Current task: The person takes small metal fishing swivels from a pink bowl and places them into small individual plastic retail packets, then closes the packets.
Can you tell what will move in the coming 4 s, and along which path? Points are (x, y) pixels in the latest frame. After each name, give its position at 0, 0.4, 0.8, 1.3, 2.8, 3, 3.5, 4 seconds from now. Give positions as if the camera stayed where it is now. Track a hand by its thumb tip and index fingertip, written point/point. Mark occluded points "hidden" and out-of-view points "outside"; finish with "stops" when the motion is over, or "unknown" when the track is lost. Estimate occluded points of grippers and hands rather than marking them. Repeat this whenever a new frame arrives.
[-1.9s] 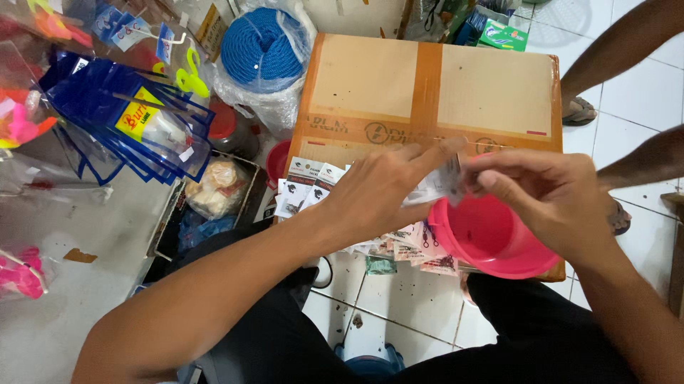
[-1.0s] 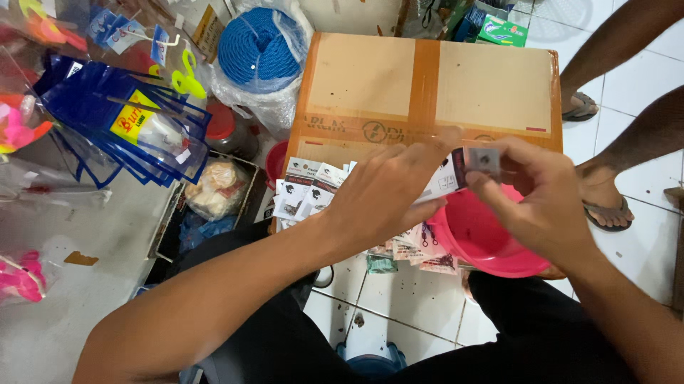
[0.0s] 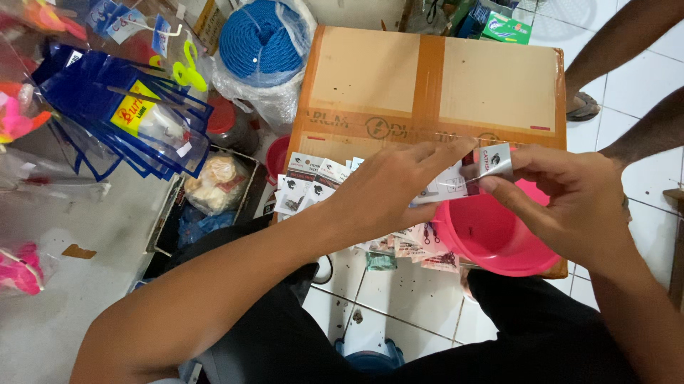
left hand: (449, 212)/(472, 145) (445, 209)/(477, 144) (457, 208)/(475, 139) (442, 207)/(473, 139) (444, 215)/(473, 143) (439, 211)/(475, 150) (433, 206)/(478, 148) (443, 207)/(470, 136)
right hand: (485, 183)/(483, 174) (488, 181)/(489, 171) (508, 170)/(507, 151) (478, 186)/(490, 176) (487, 169)/(487, 163) (487, 175)/(483, 165) (491, 177)/(487, 168) (485, 201)/(471, 181)

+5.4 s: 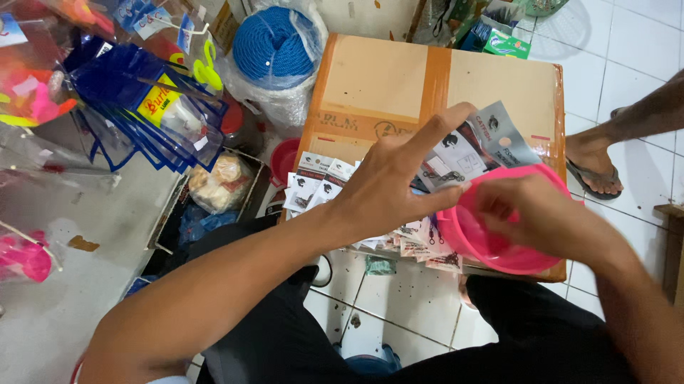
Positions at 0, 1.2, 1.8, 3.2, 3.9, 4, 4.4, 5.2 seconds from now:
clear fishing tackle packet with grey header card: (470, 153) (477, 199) (477, 170) (438, 117) (458, 136) (474, 154) (484, 172) (483, 194)
left hand: (469, 191)/(475, 111) (452, 224)/(487, 174) (470, 216)/(484, 136) (466, 159)/(422, 85) (475, 183)/(442, 94) (480, 204)/(466, 110) (483, 216)/(485, 132) (464, 225)/(493, 164)
right hand: (479, 221)/(475, 224) (509, 195)/(504, 187) (516, 172)/(505, 164) (479, 234)/(469, 243) (482, 216)/(473, 215) (497, 198)/(491, 194) (498, 208)/(496, 199) (522, 189)/(512, 177)

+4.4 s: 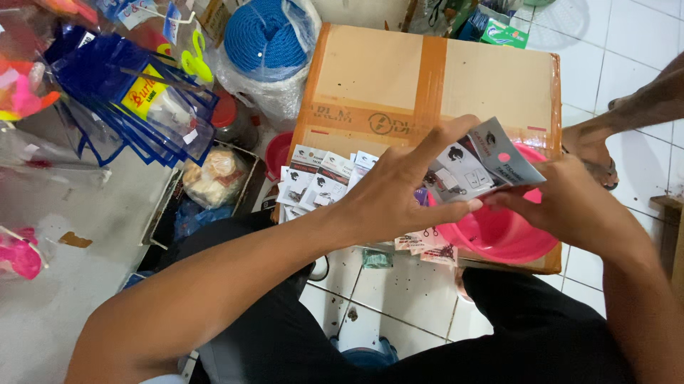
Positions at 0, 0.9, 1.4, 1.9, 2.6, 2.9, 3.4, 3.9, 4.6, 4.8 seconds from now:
clear fishing tackle packet with grey header card: (478, 165) (477, 188) (477, 185) (481, 168) (481, 175) (481, 174) (479, 170) (474, 177) (469, 177) (467, 177)
small metal fishing swivel: hidden hidden hidden hidden hidden hidden hidden hidden (510, 149) (532, 139)
left hand: (476, 209)/(477, 124) (458, 218)/(487, 157) (462, 217)/(486, 152) (472, 209)/(480, 129) (469, 213)/(478, 137) (469, 213)/(477, 141) (468, 210)/(479, 134) (459, 217)/(480, 144) (450, 213)/(476, 144) (451, 214)/(473, 147)
right hand: (493, 201)/(491, 192) (516, 182)/(506, 170) (510, 169)/(514, 164) (480, 194)/(459, 180) (477, 178)/(475, 168) (473, 161)/(470, 163) (494, 186)/(498, 195) (497, 172)/(492, 164) (510, 156)/(516, 144) (539, 139)/(549, 129)

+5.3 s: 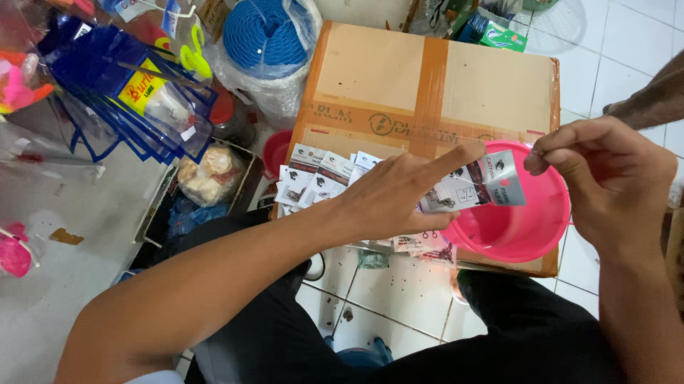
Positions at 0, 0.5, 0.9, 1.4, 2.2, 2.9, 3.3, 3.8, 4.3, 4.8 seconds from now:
clear fishing tackle packet with grey header card: (474, 183) (473, 186) (464, 183) (477, 162) (466, 147) (443, 155) (440, 154) (445, 156) (451, 159) (455, 166)
left hand: (457, 220)/(483, 155) (457, 218)/(485, 154) (454, 218)/(479, 147) (454, 198)/(492, 138) (448, 180)/(475, 116) (426, 186)/(458, 117) (424, 186)/(455, 114) (424, 190)/(460, 116) (429, 193)/(465, 125) (435, 200)/(477, 128)
right hand: (547, 144)/(548, 148) (524, 178)/(506, 178) (485, 188)/(466, 180) (503, 179)/(482, 164) (493, 175)/(471, 173) (473, 234)/(463, 229) (467, 235)/(462, 202) (459, 227)/(454, 224) (459, 229)/(471, 230) (496, 184)/(476, 177)

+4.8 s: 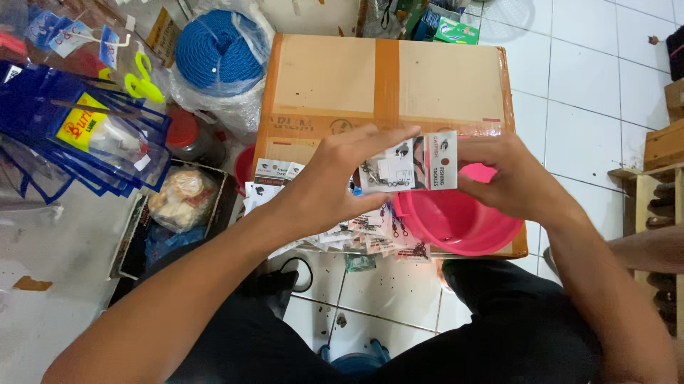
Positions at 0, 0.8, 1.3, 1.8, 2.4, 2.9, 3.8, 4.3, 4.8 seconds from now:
small metal fishing swivel: hidden (503, 138) (508, 149) (504, 154) hidden hidden hidden hidden hidden
left hand: (392, 199)/(418, 125) (391, 201)/(411, 147) (412, 203)/(406, 173) (412, 214)/(419, 155) (399, 195)/(429, 128) (396, 187)/(420, 118) (401, 192)/(432, 120) (397, 181)/(423, 119) (405, 193)/(429, 136)
right hand: (452, 175)/(432, 171) (510, 129)/(512, 123) (516, 140)/(528, 143) (507, 142)/(516, 145) (444, 157)/(447, 159) (450, 164)/(452, 165) (446, 143)/(449, 150) (446, 149)/(446, 149) (436, 162)/(434, 160)

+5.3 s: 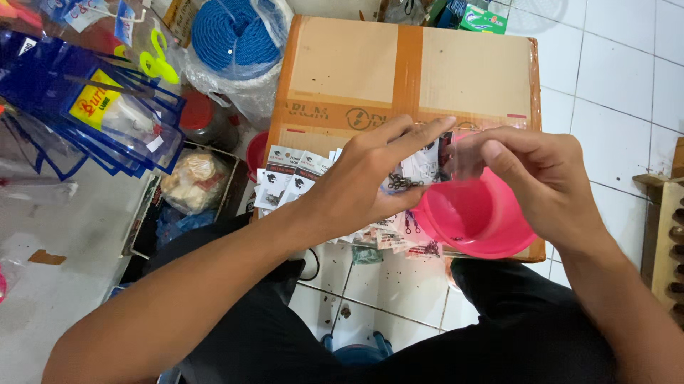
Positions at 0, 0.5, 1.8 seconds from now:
clear fishing tackle packet with grey header card: (422, 162) (429, 146) (430, 151)
left hand: (431, 191)/(454, 116) (433, 179)/(440, 96) (428, 185)/(439, 102)
right hand: (484, 146)/(454, 149) (512, 131)/(516, 107) (484, 170)/(496, 135)

